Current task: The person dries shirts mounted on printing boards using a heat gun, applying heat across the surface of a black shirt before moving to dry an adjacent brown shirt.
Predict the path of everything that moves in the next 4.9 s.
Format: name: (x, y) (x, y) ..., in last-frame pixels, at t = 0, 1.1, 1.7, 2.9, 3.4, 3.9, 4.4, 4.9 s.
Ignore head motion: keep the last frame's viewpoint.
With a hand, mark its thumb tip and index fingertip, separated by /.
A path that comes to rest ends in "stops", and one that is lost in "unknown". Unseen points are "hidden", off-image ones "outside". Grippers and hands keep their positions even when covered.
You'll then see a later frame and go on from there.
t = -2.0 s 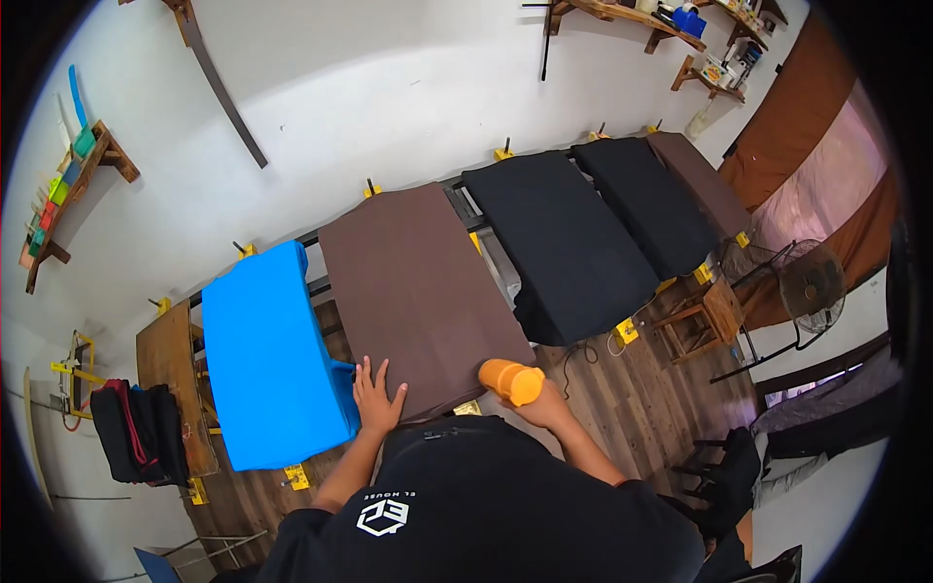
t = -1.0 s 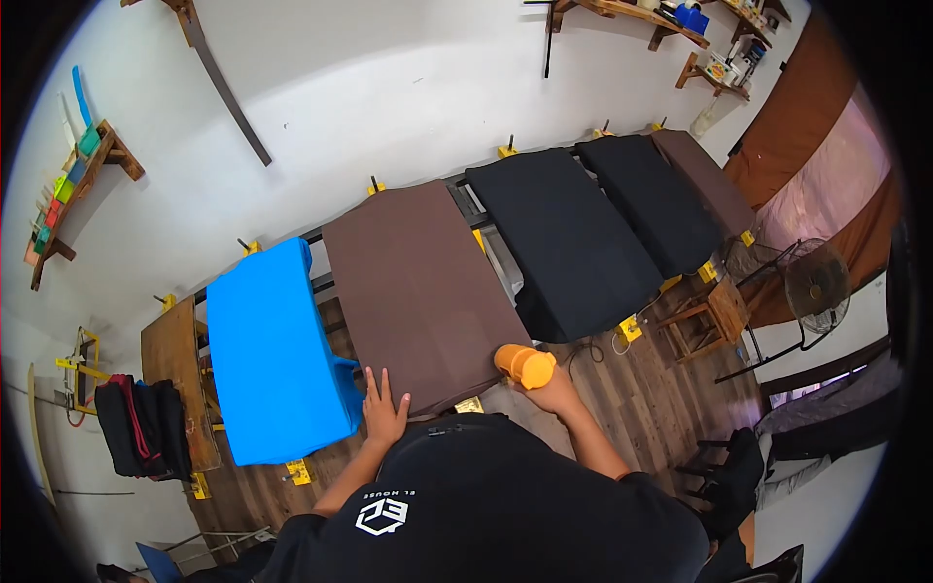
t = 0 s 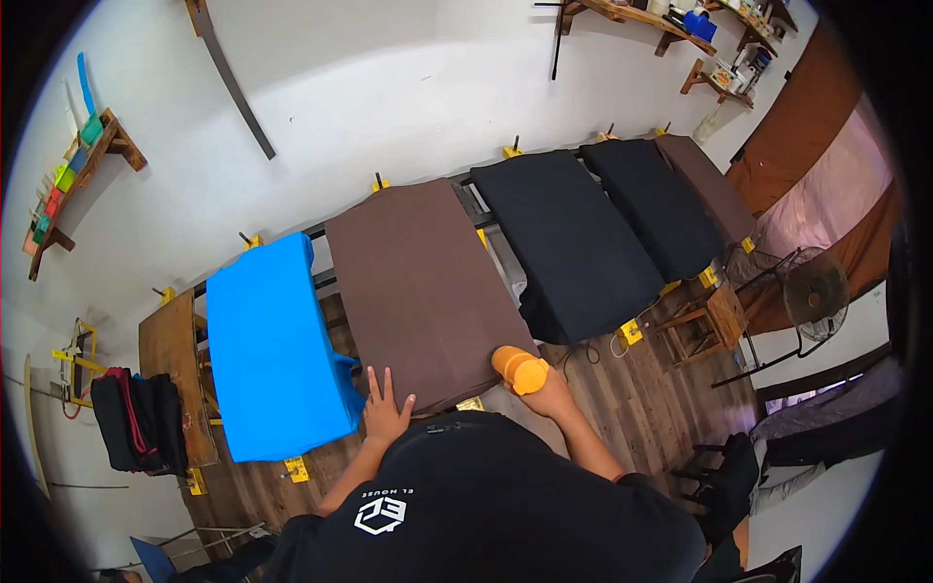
orange heat gun: (522, 372) (521, 371) (524, 364) (510, 348) (497, 327) (504, 319) (460, 325) (488, 315)
right hand: (509, 390)/(530, 371) (511, 395)/(511, 390) (534, 356)/(521, 387) (518, 336)/(509, 365) (511, 314)/(493, 352) (516, 307)/(504, 341) (472, 310)/(467, 346) (494, 307)/(494, 339)

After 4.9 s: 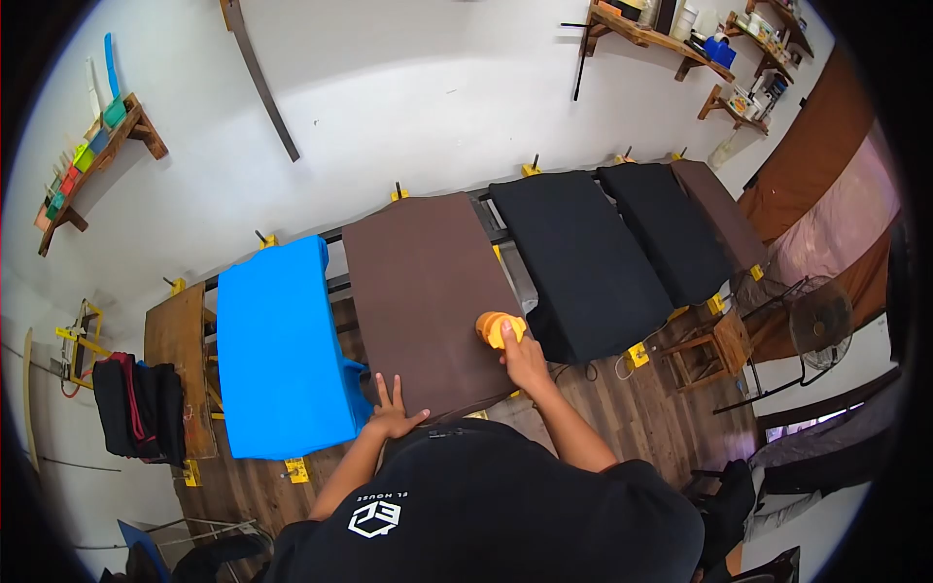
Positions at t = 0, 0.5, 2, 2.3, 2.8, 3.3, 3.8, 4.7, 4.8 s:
orange heat gun: (501, 331) (475, 340) (521, 346) (482, 360) (523, 355) (494, 371) (514, 374) (498, 377) (509, 371)
right hand: (508, 323)/(505, 354) (480, 332)/(483, 360) (529, 340)/(523, 368) (494, 347)/(489, 389) (527, 350)/(523, 381) (504, 360)/(499, 402) (523, 365)/(521, 402) (508, 366)/(501, 405) (508, 367)/(513, 391)

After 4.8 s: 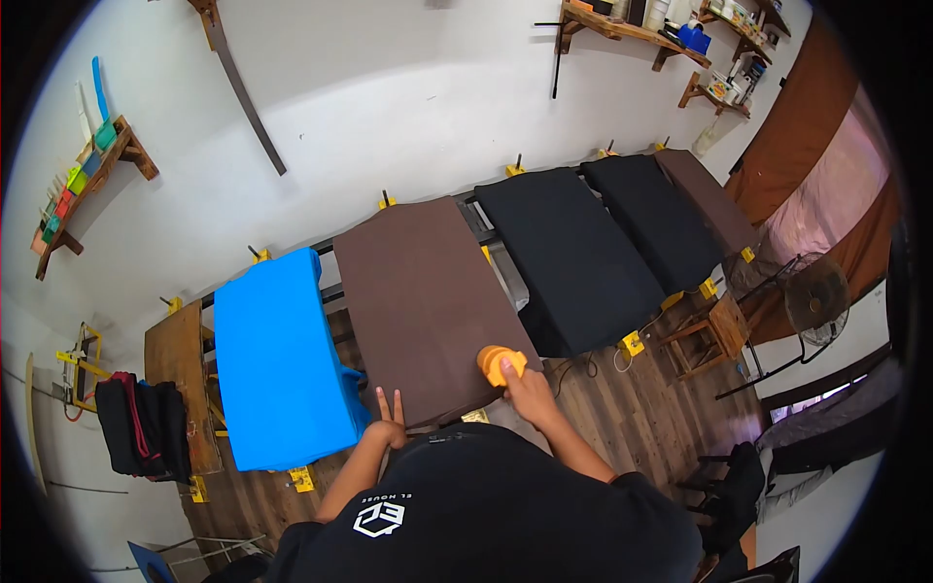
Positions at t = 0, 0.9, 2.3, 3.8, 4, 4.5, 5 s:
orange heat gun: (503, 366) (501, 337) (475, 329) (505, 330) (510, 336) (472, 339) (512, 330)
left hand: (406, 442)/(393, 394) (414, 435)/(401, 405) (411, 416)/(381, 388) (441, 409)/(399, 401) (442, 406)/(399, 400) (433, 376)/(402, 380) (432, 369)/(418, 381)
right hand: (501, 362)/(509, 387) (503, 331)/(511, 354) (489, 315)/(478, 352) (509, 322)/(512, 354) (517, 330)/(516, 360) (481, 330)/(478, 363) (519, 321)/(517, 351)

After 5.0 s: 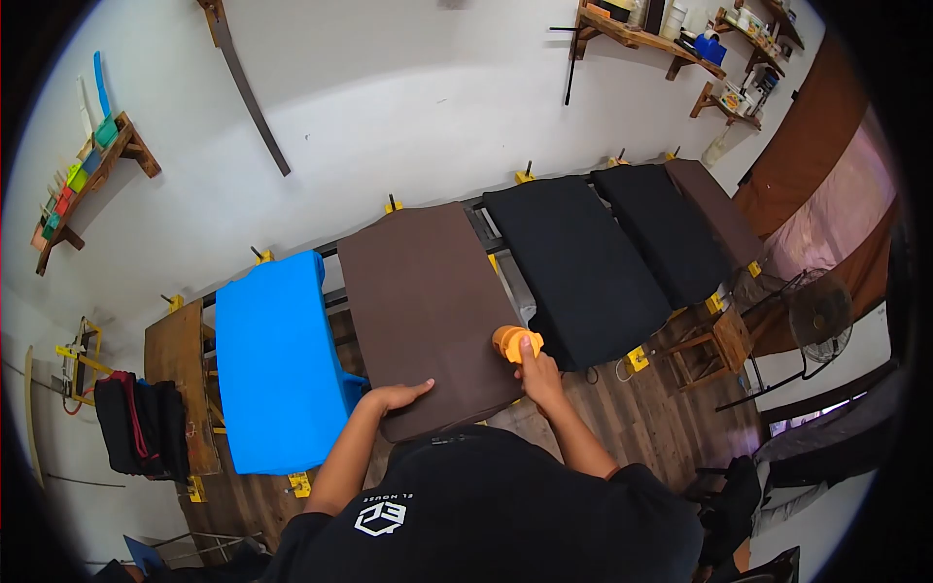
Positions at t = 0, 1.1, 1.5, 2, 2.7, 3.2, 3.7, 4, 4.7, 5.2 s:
orange heat gun: (518, 345) (490, 372) (520, 365) (485, 394) (487, 399) (536, 394) (494, 405) (545, 401) (499, 404) (500, 402)
left hand: (435, 381)/(420, 390) (443, 399)/(417, 401) (441, 405)/(392, 398) (415, 425)/(413, 423) (426, 425)/(411, 403) (430, 432)/(410, 396) (429, 433)/(411, 397) unknown
right hand: (526, 337)/(522, 366) (503, 362)/(494, 396) (537, 353)/(515, 392) (493, 389)/(498, 418) (498, 391)/(497, 419) (542, 388)/(539, 419) (508, 390)/(509, 436) (557, 394)/(545, 426) (515, 389)/(506, 430) (511, 394)/(511, 424)

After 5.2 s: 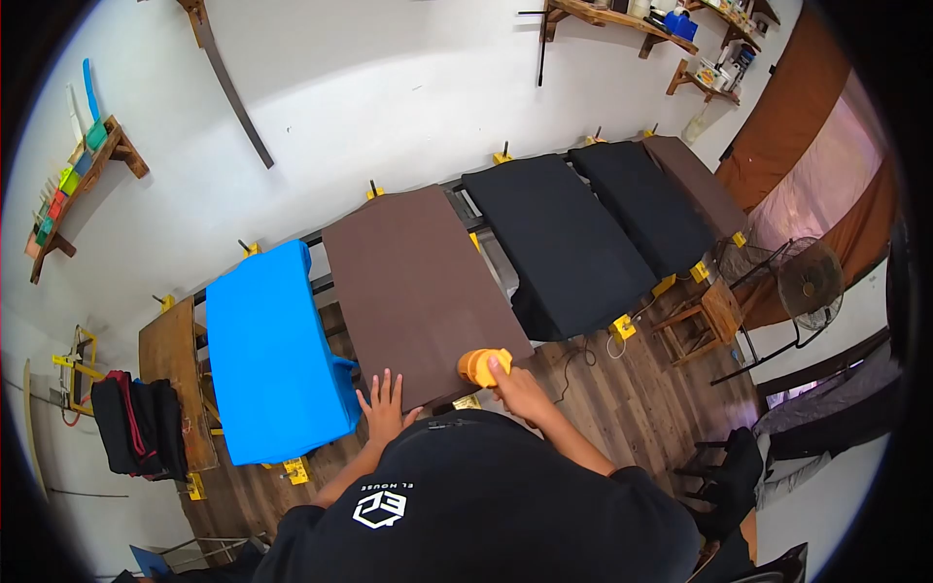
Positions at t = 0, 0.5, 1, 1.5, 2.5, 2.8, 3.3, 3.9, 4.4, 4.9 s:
orange heat gun: (485, 367) (513, 358) (474, 365) (500, 349) (475, 352) (500, 342) (460, 339) (482, 301) (456, 320) (486, 316)
right hand: (495, 357)/(499, 391) (517, 348)/(526, 378) (482, 353)/(489, 398) (502, 344)/(515, 368) (488, 337)/(485, 379) (505, 332)/(506, 365) (467, 328)/(473, 366) (497, 284)/(487, 327) (466, 305)/(464, 350) (494, 303)/(490, 344)

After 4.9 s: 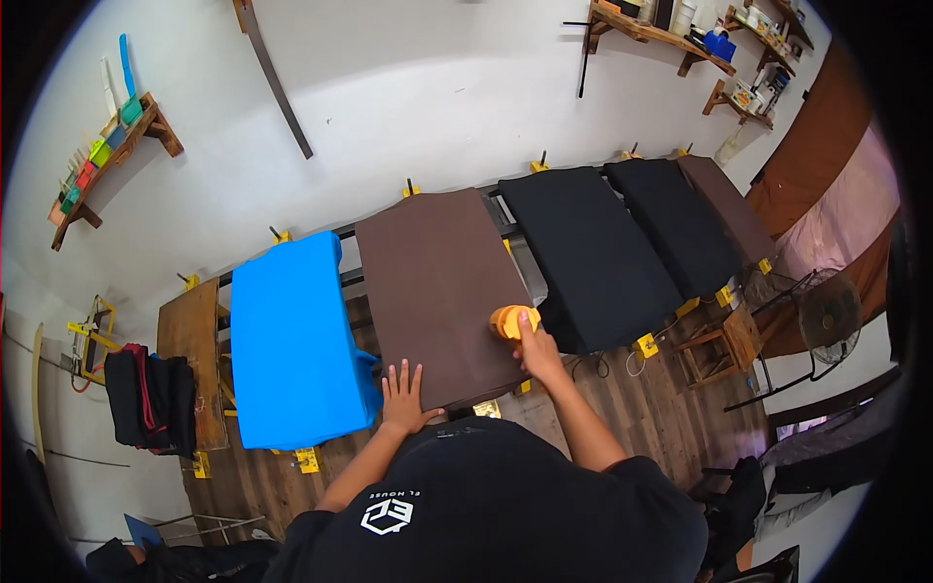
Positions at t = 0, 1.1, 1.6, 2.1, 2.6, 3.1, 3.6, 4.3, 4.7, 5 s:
orange heat gun: (516, 324) (488, 349) (526, 344) (495, 360) (532, 350) (499, 362) (531, 363) (537, 375) (493, 384) (536, 372)
right hand: (526, 312)/(517, 351) (506, 334)/(489, 375) (536, 336)/(533, 370) (508, 347)/(498, 385) (553, 338)/(526, 378) (513, 352)/(505, 389) (544, 357)/(531, 391) (551, 369)/(530, 407) (506, 375)/(490, 415) (538, 364)/(537, 401)

